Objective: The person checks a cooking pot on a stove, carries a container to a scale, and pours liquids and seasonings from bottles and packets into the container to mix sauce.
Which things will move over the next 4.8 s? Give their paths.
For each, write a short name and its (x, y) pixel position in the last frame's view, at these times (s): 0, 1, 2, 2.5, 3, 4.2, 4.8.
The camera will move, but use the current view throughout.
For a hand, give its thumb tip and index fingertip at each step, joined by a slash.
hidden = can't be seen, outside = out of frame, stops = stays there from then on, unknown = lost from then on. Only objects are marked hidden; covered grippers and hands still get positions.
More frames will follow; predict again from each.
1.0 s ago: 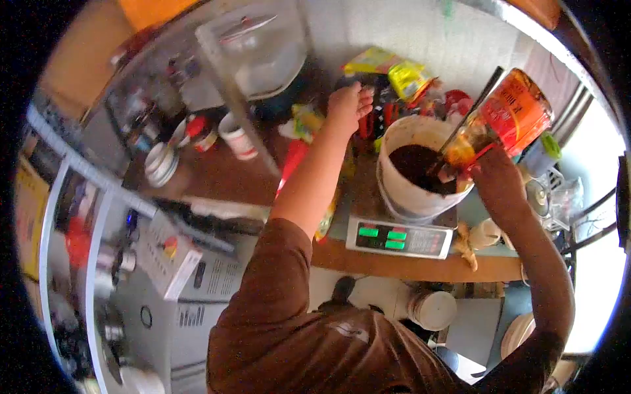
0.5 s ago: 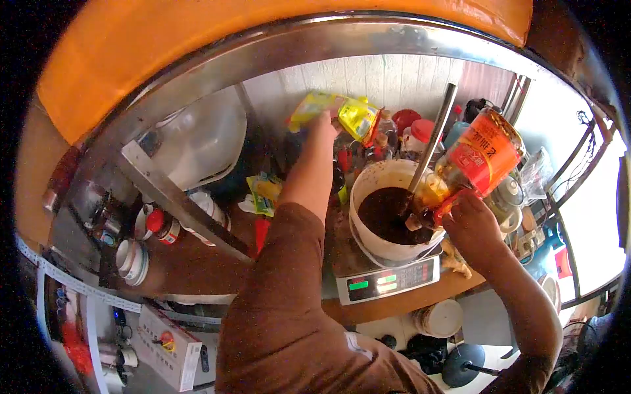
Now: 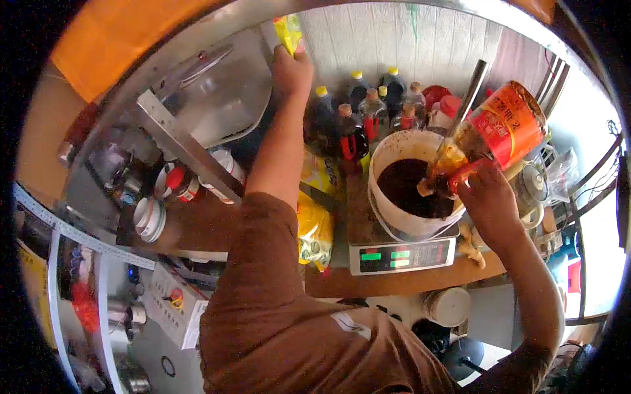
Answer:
large soy sauce jug with orange-red label: (493, 133) (486, 134) (483, 105) (465, 97) (469, 93) (528, 143) (522, 253)
yellow seasoning packet with red edge: (288, 33) (290, 100) stops
left hand: (303, 51)/(287, 49) (304, 108)/(299, 109) (302, 103)/(308, 124) (311, 123)/(310, 113) (318, 130)/(312, 124) (331, 190)/(330, 179) (338, 251)/(340, 240)
right hand: (472, 199)/(468, 186) (463, 198)/(459, 184) (479, 190)/(475, 171) (473, 185)/(466, 166) (471, 187)/(461, 165) (483, 186)/(476, 174) (542, 244)/(541, 233)

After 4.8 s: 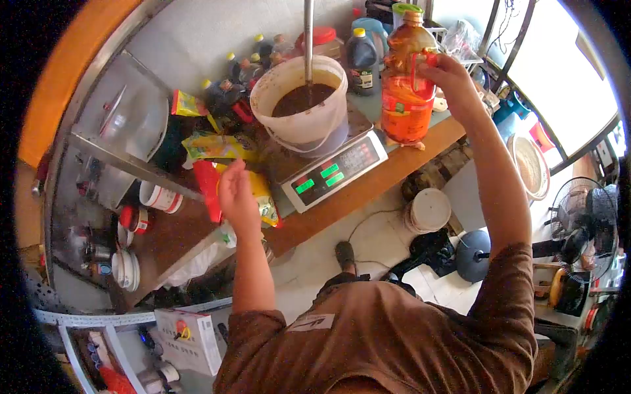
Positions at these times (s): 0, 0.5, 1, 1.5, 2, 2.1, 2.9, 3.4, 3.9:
large soy sauce jug with orange-red label: (408, 84) (392, 47) (388, 78) (386, 76) (386, 76) (386, 76) (386, 76) (386, 76) hidden
left hand: (242, 172)/(241, 164) (229, 179)/(228, 172) (221, 147)/(219, 141) (217, 81)/(216, 81) (230, 81)/(223, 81) (229, 80)/(222, 80) (233, 82)/(223, 82) (229, 91)/(217, 93) (353, 234)/(354, 228)
right hand: (421, 64)/(418, 60) (400, 48)/(400, 45) (389, 71)/(387, 67) (405, 93)/(405, 89) (434, 189)/(434, 188) (429, 197)/(428, 197) (429, 221)/(428, 223) (432, 252)/(431, 252) (431, 290)/(430, 290)

